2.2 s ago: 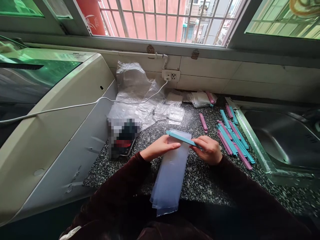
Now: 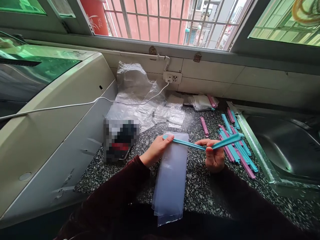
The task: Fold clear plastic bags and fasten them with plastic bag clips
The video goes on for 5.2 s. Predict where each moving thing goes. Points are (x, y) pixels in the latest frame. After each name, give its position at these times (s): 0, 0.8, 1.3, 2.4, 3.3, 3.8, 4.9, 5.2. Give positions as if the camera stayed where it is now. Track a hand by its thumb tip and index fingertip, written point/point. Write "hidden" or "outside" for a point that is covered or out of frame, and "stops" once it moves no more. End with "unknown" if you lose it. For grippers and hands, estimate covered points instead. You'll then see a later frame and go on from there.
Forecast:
blue bag clip: (204, 148) (205, 141) (206, 144) (205, 148) (201, 146) (188, 145) (178, 146) (182, 143)
stack of long clear plastic bags: (170, 179) (168, 174) (169, 169) (168, 176) (170, 173) (170, 175) (170, 180) (175, 179)
left hand: (176, 135)/(179, 140) (169, 128)/(173, 133) (172, 132)/(173, 137) (180, 142)/(179, 147) (178, 139)/(177, 145) (178, 141)/(176, 148) (185, 148)/(182, 150) (182, 147)/(177, 150)
right hand: (208, 149)/(206, 147) (206, 141)/(203, 138) (199, 144)/(201, 142) (197, 146)/(198, 144) (200, 149)/(197, 144) (199, 150)/(197, 142) (194, 149)/(193, 147) (196, 147)/(196, 145)

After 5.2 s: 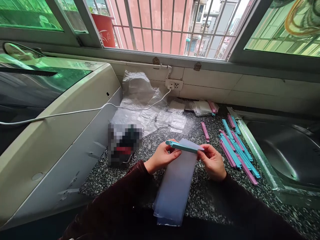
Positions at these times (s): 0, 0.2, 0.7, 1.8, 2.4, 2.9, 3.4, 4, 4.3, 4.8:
blue bag clip: (183, 147) (184, 146) (186, 148) (185, 149) (191, 142) (179, 137) (183, 144) (222, 106) (225, 108) (222, 108)
stack of long clear plastic bags: (177, 183) (176, 183) (174, 185) (172, 183) (182, 173) (173, 171) (173, 179) (205, 114) (210, 106) (206, 105)
left hand: (184, 151)/(179, 154) (182, 148)/(179, 147) (181, 146)/(179, 147) (179, 143)/(176, 146) (187, 163)/(180, 169) (172, 136)/(173, 139) (178, 142)/(178, 145) (191, 120)/(191, 118) (193, 104)/(194, 103) (175, 107)/(176, 107)
right hand: (197, 151)/(197, 150) (197, 150)/(197, 149) (193, 154)/(193, 154) (193, 155)/(195, 157) (201, 147)/(199, 144) (186, 159)/(186, 161) (195, 152)/(194, 146) (227, 114)/(227, 116) (226, 114)/(227, 115) (217, 112)/(222, 112)

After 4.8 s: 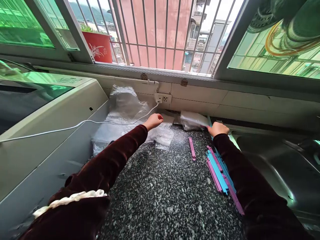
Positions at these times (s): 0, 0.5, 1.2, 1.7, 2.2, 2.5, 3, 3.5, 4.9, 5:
small clear plastic bag: (165, 137) (164, 140) (164, 143) (164, 181) (163, 183) (166, 181) (150, 196) (149, 189) (152, 190) (152, 190)
pink bag clip: (192, 148) (192, 148) (192, 148) (192, 148) (192, 148) (192, 148) (192, 148) (192, 148) (191, 141) (190, 141)
left hand: (162, 121)/(163, 121) (158, 138)/(158, 135) (161, 133)/(162, 135) (159, 168)/(157, 171) (158, 177)/(157, 181) (160, 179)/(155, 190) (157, 177)/(158, 183) (153, 168)/(155, 174) (158, 175)/(158, 177) (158, 175)/(158, 177)
right hand: (206, 126)/(211, 127) (169, 135)/(170, 134) (173, 137)/(173, 129) (176, 173)/(179, 176) (174, 174)/(179, 180) (180, 170)/(183, 174) (159, 189)/(164, 188) (154, 195)/(159, 197) (187, 142)/(192, 142) (186, 141)/(190, 141)

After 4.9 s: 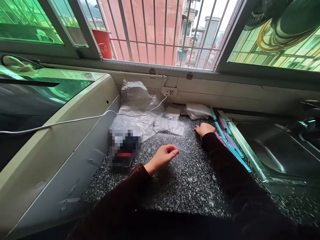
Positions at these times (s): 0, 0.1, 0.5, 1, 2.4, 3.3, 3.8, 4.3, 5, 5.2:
pink bag clip: (198, 128) (197, 128) (195, 128) (192, 142) (180, 146) (178, 147) stops
left hand: (179, 152)/(178, 155) (178, 151)/(177, 154) (178, 149)/(177, 153) (177, 149)/(178, 152) (180, 149)/(179, 149) (166, 137)/(178, 153) (171, 140)/(178, 155) (174, 143)/(179, 158) (171, 141)/(178, 156) (172, 142)/(178, 155)
right hand: (195, 128)/(198, 129) (194, 128)/(197, 128) (199, 124)/(199, 127) (197, 147)/(197, 144) (188, 153)/(186, 151) (187, 154)/(186, 153) (188, 153)/(185, 151) (189, 153)/(185, 149) stops

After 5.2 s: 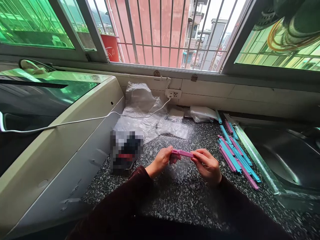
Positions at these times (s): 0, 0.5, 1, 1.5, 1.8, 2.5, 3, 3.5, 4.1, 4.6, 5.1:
small clear plastic bag: (177, 169) (177, 167) (177, 166) (177, 165) (178, 165) (176, 160) (177, 162) (177, 162) (179, 158) stops
pink bag clip: (182, 153) (190, 153) (197, 153) (201, 152) (200, 150) (197, 144) (197, 148) (197, 152) (205, 150) (201, 152) (197, 154)
left hand: (174, 145)/(180, 159) (170, 143)/(178, 155) (168, 142)/(177, 154) (168, 140)/(176, 153) (170, 142)/(177, 155) (168, 140)/(176, 152) (169, 140)/(177, 154) (170, 141)/(177, 153) (181, 152)/(180, 153) (178, 149)/(181, 150) (179, 148)/(179, 151)
right hand: (194, 157)/(189, 153) (199, 156)/(196, 151) (203, 155)/(200, 150) (209, 154)/(204, 149) (205, 153)/(204, 147) unknown

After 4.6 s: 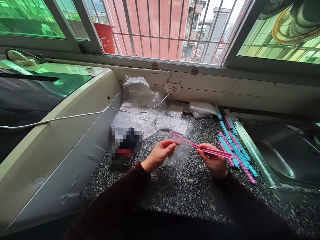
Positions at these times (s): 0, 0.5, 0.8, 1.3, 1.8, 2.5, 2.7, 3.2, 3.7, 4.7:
small clear plastic bag: (178, 152) (180, 153) (180, 153) (180, 154) (180, 155) (180, 154) (180, 154) (181, 155) (181, 157) (181, 160)
pink bag clip: (199, 148) (196, 150) (194, 151) (194, 151) (195, 151) (192, 150) (189, 148) (183, 148) stops
left hand: (176, 145)/(179, 146) (178, 144)/(178, 147) (178, 144)/(177, 147) (177, 144)/(176, 148) (177, 144)/(175, 151) (177, 145)/(175, 153) (177, 145)/(174, 154) (178, 146)/(175, 154) (179, 147)/(178, 155) (183, 151)/(180, 157)
right hand: (198, 150)/(198, 147) (195, 153)/(194, 152) (195, 154)/(193, 152) (195, 154)/(194, 150) (196, 154)/(197, 150) (198, 154)/(196, 151) (198, 154)/(196, 150) (197, 155)/(193, 149) (194, 156)/(195, 146) (191, 156)/(192, 151)

